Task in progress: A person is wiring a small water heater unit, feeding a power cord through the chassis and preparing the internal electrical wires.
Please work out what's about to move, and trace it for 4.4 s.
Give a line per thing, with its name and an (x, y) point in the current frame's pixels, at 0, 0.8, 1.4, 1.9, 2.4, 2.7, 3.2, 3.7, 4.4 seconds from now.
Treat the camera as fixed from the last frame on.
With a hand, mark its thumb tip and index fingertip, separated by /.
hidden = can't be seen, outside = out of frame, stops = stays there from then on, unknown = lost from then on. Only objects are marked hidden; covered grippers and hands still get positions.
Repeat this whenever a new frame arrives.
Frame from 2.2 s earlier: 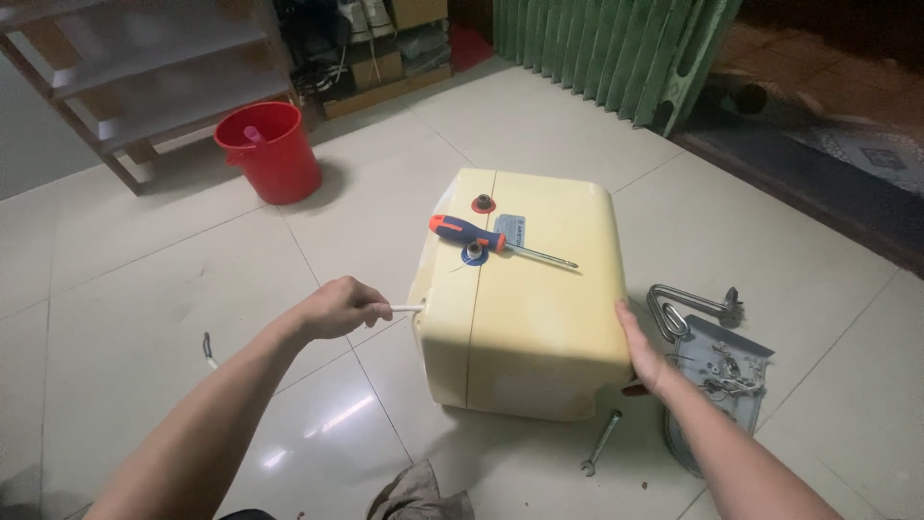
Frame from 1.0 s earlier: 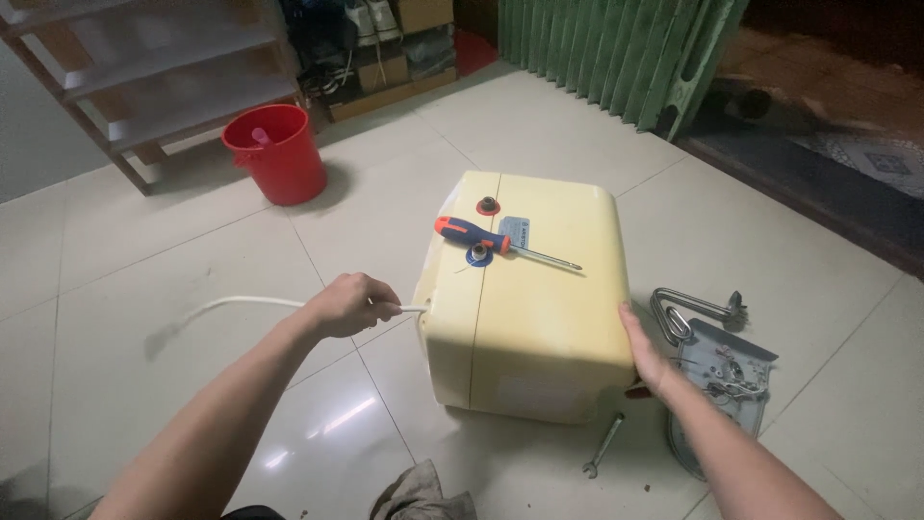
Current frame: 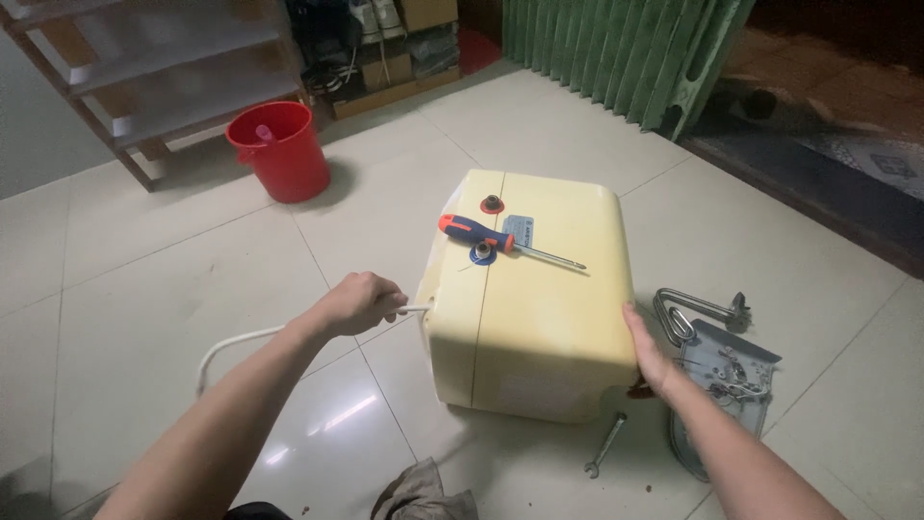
white power cord: (332, 316) (323, 310) (357, 311) (342, 309) (331, 310) (342, 313) (340, 316) (350, 317) (354, 306)
left hand: (398, 299)/(403, 310) (397, 314)/(397, 309) (405, 304)/(403, 307) (395, 313)/(396, 306) (398, 302)/(401, 316) (403, 298)/(406, 303) (400, 312)/(403, 307) (404, 311)/(407, 318) (392, 321)/(393, 307)
right hand: (626, 299)/(615, 314) (628, 300)/(616, 319) (628, 302)/(616, 312) (629, 306)/(615, 316) (629, 299)/(619, 320) (604, 283)/(638, 302) (544, 299)/(572, 264) (594, 273)/(631, 262) (643, 350)/(640, 346)

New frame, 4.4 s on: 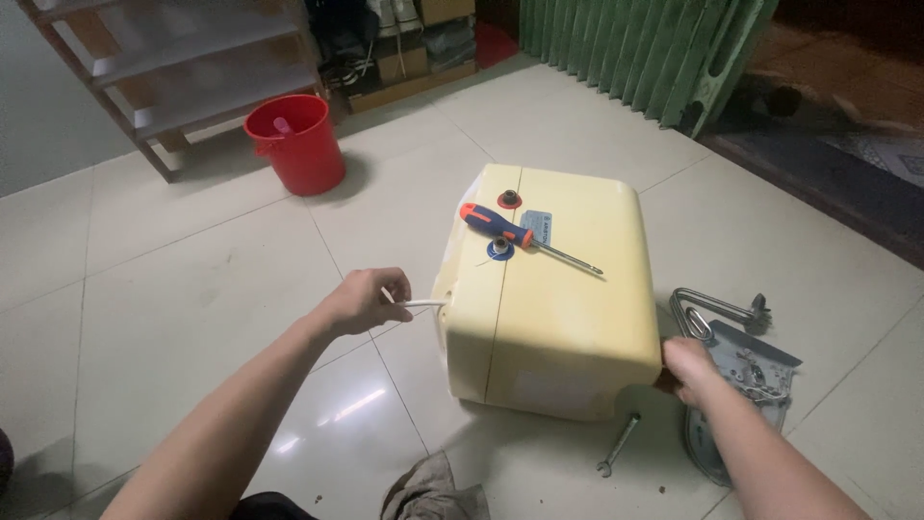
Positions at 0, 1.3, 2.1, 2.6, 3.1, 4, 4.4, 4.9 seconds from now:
white power cord: (368, 299) (347, 306) (341, 300) (353, 295) (336, 281) (328, 260) (332, 295) (364, 309)
left hand: (405, 314)/(406, 301) (409, 298)/(414, 301) (404, 293)/(409, 296) (405, 285)/(409, 298) (402, 288)/(404, 289) (396, 292)/(398, 290) (397, 296)/(401, 295) (400, 303)/(399, 329)
right hand: (657, 350)/(653, 346) (673, 387)/(650, 354) (662, 381)/(654, 374) (656, 383)/(656, 374) (658, 379)/(651, 372) (656, 385)/(651, 372) (658, 382)/(655, 366) (658, 377)/(657, 373)

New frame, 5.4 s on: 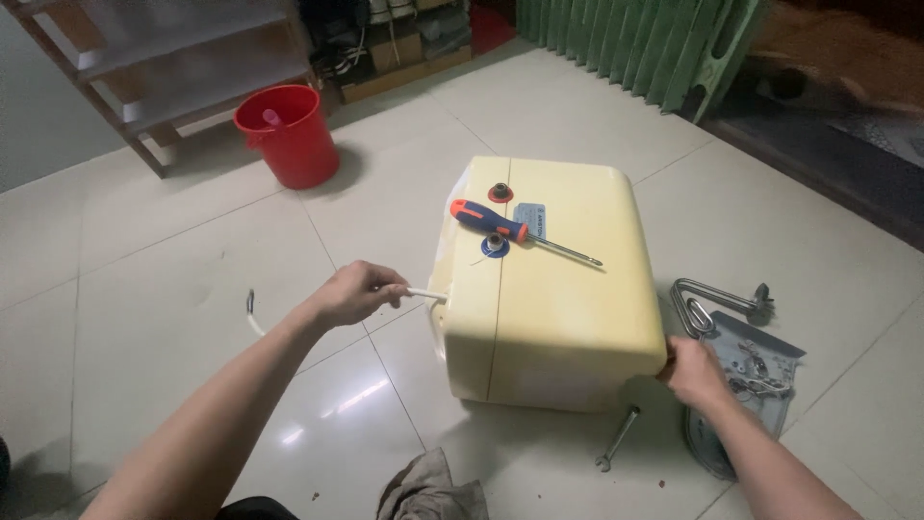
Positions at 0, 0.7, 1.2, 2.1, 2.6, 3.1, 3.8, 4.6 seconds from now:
white power cord: (346, 298) (335, 282) (365, 305) (351, 295) (337, 296) (344, 300) (367, 314) (369, 362)
left hand: (400, 289)/(408, 292) (407, 290)/(411, 285) (406, 311)/(412, 310) (401, 295)/(408, 294) (392, 293)/(391, 294) (390, 302)/(396, 298) (407, 305)/(410, 315) (442, 307)/(426, 340)
right hand: (660, 368)/(658, 363) (668, 369)/(659, 367) (679, 366)/(663, 360) (669, 374)/(658, 360) (667, 372)/(655, 370) (675, 248)/(680, 238) (483, 362)/(461, 286) (451, 334)/(467, 311)

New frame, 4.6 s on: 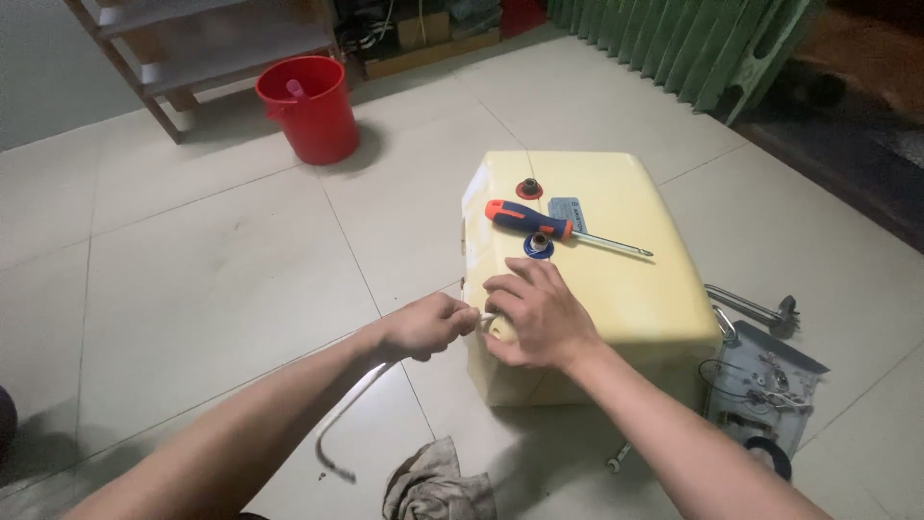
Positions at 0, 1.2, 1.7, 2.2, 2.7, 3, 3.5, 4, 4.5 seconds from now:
white power cord: (397, 358) (380, 310) (295, 291) (190, 168) (610, 312) (577, 325) (553, 332) (589, 313) (589, 312)
left hand: (475, 306)/(457, 339) (409, 300)/(412, 309) (296, 289)/(291, 309) (198, 182)/(215, 184) (562, 358)/(571, 351) (565, 248)/(548, 233) (552, 256)/(541, 242) (561, 265)/(552, 255) (560, 263)/(573, 235)
right hand: (482, 334)/(500, 311) (477, 326)/(486, 293) (484, 320)/(486, 288) (468, 270)/(478, 228) (610, 263)/(583, 278) (560, 314)/(541, 341) (529, 343)/(535, 356) (574, 266)/(550, 266) (582, 262)/(564, 298)

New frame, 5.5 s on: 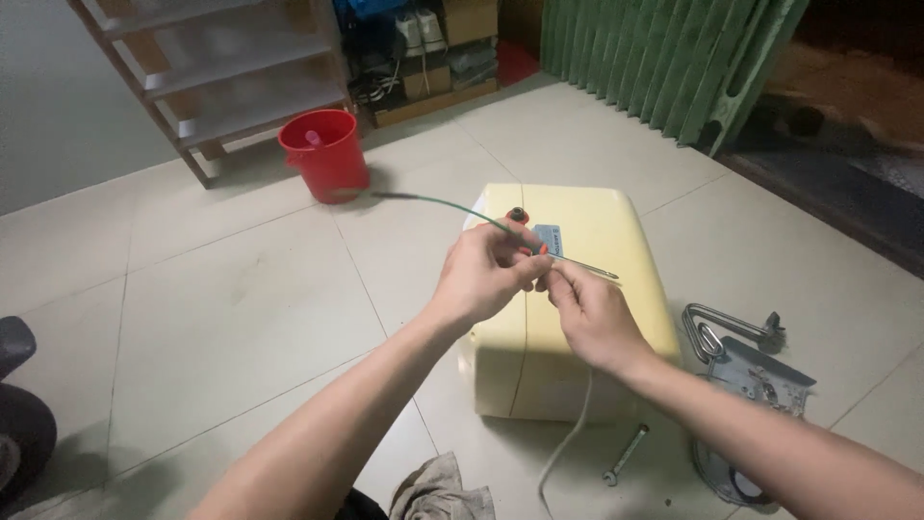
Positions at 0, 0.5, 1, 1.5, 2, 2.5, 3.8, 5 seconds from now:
left hand: (544, 267)/(537, 252) (549, 254)/(541, 239) (552, 253)/(543, 237) (551, 268)/(563, 256) (548, 253)/(545, 257) (539, 247)/(544, 252) (543, 284)/(553, 272) (541, 276)/(548, 261)
right hand: (550, 274)/(542, 295) (560, 246)/(551, 282) (559, 243)/(570, 300) (560, 261)/(598, 287) (558, 268)/(584, 290) (557, 250)/(575, 293) (552, 263)/(583, 297) (554, 269)/(563, 300)

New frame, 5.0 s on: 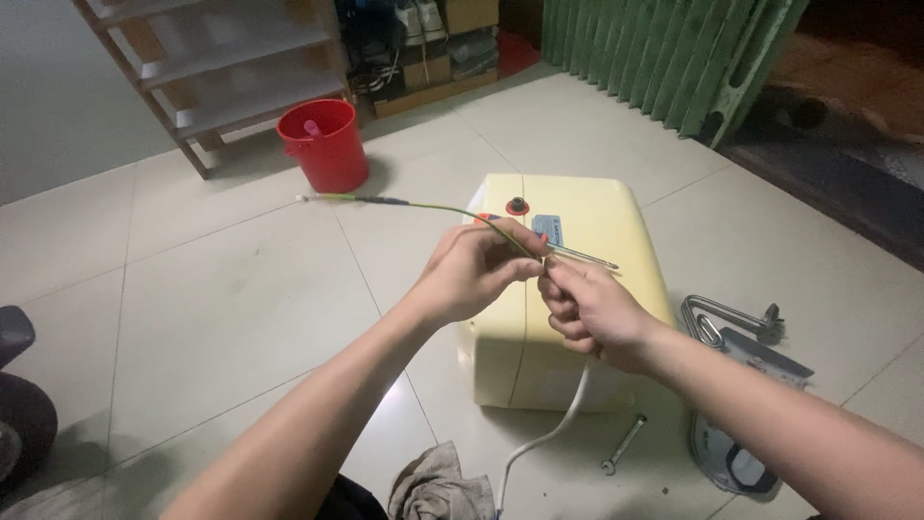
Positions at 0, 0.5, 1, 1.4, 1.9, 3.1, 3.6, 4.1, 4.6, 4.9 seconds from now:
white power cord: (567, 289) (563, 289) (566, 286) (569, 285) (581, 274) (580, 285) (566, 298) (563, 288) (562, 289) (575, 289)
left hand: (536, 268)/(543, 253) (538, 261)/(538, 251) (544, 257)/(542, 250) (532, 264)/(536, 257) (550, 256)/(547, 265) (545, 255)/(539, 250) (540, 254)/(537, 246) (543, 246)/(530, 241) (534, 242)/(528, 239) (565, 253)/(550, 249)
right hand: (548, 261)/(558, 292) (552, 260)/(546, 291) (552, 262)/(544, 297) (558, 249)/(554, 286) (574, 231)/(575, 274) (556, 254)/(583, 285) (553, 258)/(559, 297) (556, 261)/(548, 282) (545, 264)/(555, 304) (556, 258)/(585, 289)

